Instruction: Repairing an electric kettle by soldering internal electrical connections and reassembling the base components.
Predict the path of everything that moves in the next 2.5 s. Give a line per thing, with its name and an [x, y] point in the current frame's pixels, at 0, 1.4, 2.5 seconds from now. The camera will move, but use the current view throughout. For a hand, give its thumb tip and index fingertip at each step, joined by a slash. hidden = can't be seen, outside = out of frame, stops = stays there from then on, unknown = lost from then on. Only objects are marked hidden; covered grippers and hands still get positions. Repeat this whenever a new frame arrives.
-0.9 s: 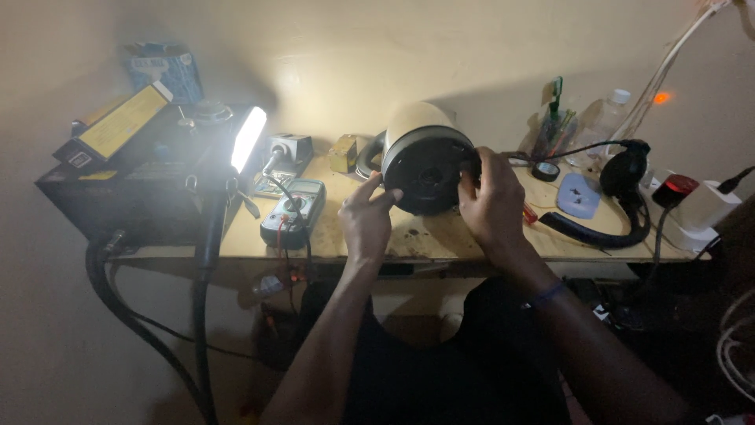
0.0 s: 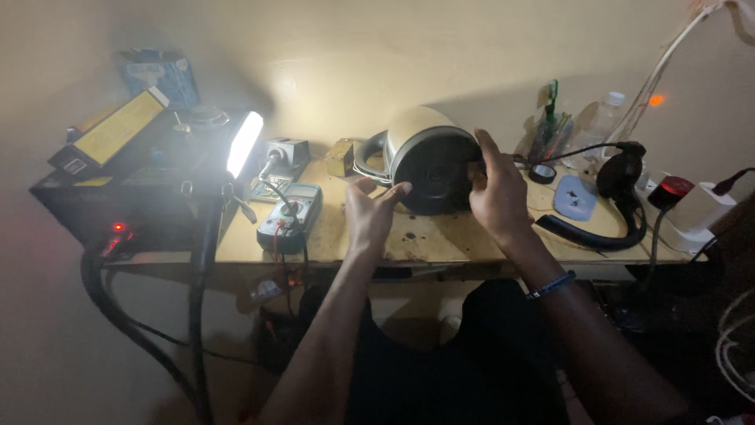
left hand: [412, 187]/[368, 180] [415, 169]/[382, 147] [378, 153]/[365, 150]
right hand: [478, 175]/[481, 130] [458, 175]/[467, 143] [458, 140]/[452, 130]

